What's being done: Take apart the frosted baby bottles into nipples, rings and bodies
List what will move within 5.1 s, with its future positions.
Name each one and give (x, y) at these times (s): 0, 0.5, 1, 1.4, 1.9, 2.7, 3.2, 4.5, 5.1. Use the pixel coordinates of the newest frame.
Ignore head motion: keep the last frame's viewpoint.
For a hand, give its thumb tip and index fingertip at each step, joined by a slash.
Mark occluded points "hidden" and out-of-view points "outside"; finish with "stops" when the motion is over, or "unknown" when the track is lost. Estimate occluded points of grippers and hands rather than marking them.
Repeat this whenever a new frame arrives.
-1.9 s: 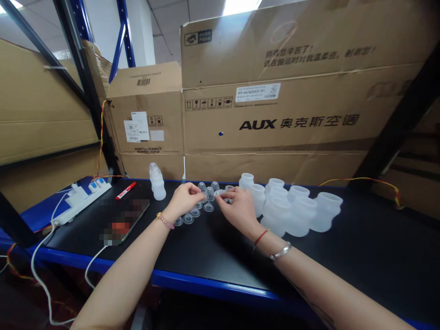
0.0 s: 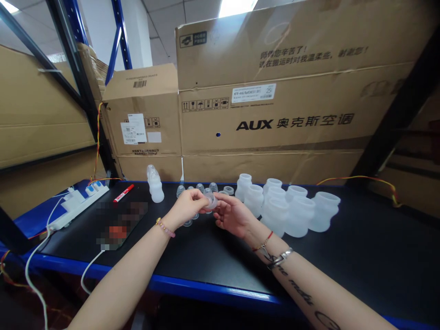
left hand: (209, 201)/(205, 203) (203, 202)/(205, 199) (210, 204)/(213, 207) (207, 202)/(211, 206) (209, 202)/(212, 205) (208, 199)/(207, 198) (209, 203)/(213, 205) (209, 202)/(208, 205) (211, 201)/(214, 207)
right hand: (214, 194)/(215, 204) (202, 202)/(209, 210) (207, 200)/(215, 214) (211, 203)/(212, 216) (211, 202)/(212, 213) (209, 200)/(209, 209) (212, 203)/(213, 216) (213, 206)/(214, 212) unknown

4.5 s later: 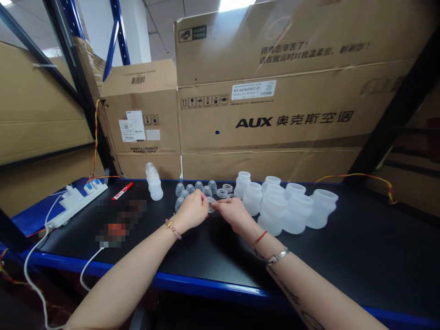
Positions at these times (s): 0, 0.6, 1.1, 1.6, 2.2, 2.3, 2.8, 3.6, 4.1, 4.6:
left hand: (208, 200)/(207, 202) (210, 199)/(212, 204) (209, 199)/(209, 206) (207, 199)/(215, 197) (206, 201)/(213, 201) (206, 203)/(213, 202) (210, 199)/(214, 197) (206, 199)/(213, 199) (207, 200)/(212, 202) (213, 199)/(217, 198)

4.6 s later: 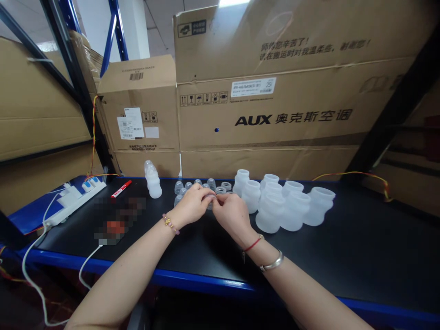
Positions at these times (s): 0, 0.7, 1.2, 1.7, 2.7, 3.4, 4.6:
clear screw ring: (211, 200) (209, 198) (209, 203) (206, 192) (209, 197) (207, 194) (207, 198)
clear silicone nipple: (211, 198) (209, 196) (209, 201) (206, 190) (209, 195) (207, 192) (207, 196)
left hand: (211, 196)/(215, 196) (205, 192)/(210, 194) (205, 201)/(212, 201) (204, 190)/(203, 189) (204, 194)/(206, 195) (204, 191)/(208, 195) (205, 195)/(209, 198)

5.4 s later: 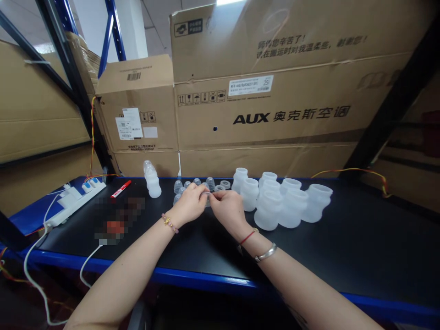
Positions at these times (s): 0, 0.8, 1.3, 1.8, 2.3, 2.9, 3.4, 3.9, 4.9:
clear screw ring: (207, 197) (207, 196) (205, 195) (207, 198) (206, 198) (206, 197) (204, 195) (200, 191) (191, 183)
clear silicone nipple: (207, 195) (207, 195) (205, 193) (207, 196) (206, 196) (206, 196) (204, 194) (200, 190) (191, 182)
left hand: (205, 194)/(210, 193) (203, 195)/(208, 194) (200, 195)/(202, 193) (206, 197)/(206, 197) (204, 194)/(207, 195) (204, 198)/(209, 195) (200, 199)/(207, 193) (197, 192)/(201, 188) (191, 187)/(193, 181)
right hand: (211, 194)/(208, 203) (209, 196)/(207, 203) (207, 195)/(208, 203) (210, 199)/(209, 206) (208, 197)/(207, 204) (209, 197)/(208, 202) (208, 198)/(207, 203) (207, 196)/(207, 202) (249, 204)/(299, 192)

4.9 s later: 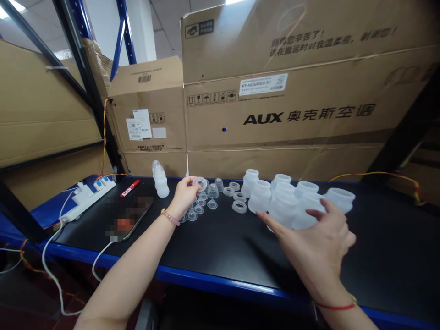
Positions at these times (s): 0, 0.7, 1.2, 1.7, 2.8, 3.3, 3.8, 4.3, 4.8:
frosted bottle body: (283, 209) (276, 211) (272, 212) (225, 214) (217, 215) stops
clear screw ring: (200, 184) (203, 187) (206, 189) (207, 192) (216, 194) (217, 197) stops
clear silicone nipple: (200, 183) (203, 186) (206, 188) (207, 188) (216, 188) stops
left hand: (200, 188)/(202, 182) (203, 190)/(205, 184) (209, 192)/(209, 186) (213, 191)/(204, 185) (229, 201)/(223, 184) (223, 197)/(228, 185) (224, 200)/(222, 175) (226, 200)/(215, 170) (227, 201)/(212, 170)

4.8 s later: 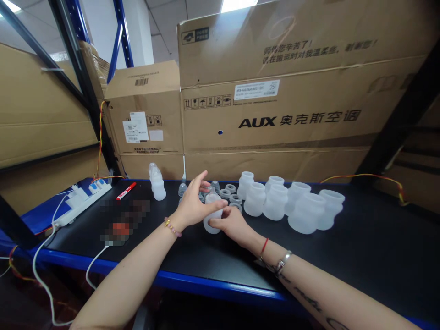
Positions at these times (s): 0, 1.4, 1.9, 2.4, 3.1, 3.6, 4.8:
frosted bottle body: (213, 217) (215, 219) (214, 218) (214, 218) (215, 219) (215, 219) (171, 186)
clear screw ring: (213, 200) (215, 201) (214, 200) (214, 201) (215, 201) (215, 202) (168, 173)
clear silicone nipple: (212, 192) (215, 195) (213, 194) (213, 194) (215, 195) (215, 195) (166, 168)
clear dome cap: (182, 204) (182, 204) (187, 197) (208, 176) (217, 194) (216, 196) (167, 168)
left hand: (223, 203)/(209, 173) (189, 184)/(187, 178) (187, 207)/(186, 198) (206, 175)/(203, 161) (225, 198)/(223, 186) (225, 201)/(223, 189) (178, 179)/(169, 165)
right hand: (211, 222)/(211, 221) (207, 223)/(209, 220) (206, 223)/(209, 219) (205, 222)/(208, 219) (206, 223)/(211, 222) (207, 222)/(211, 221) (211, 206)/(212, 216)

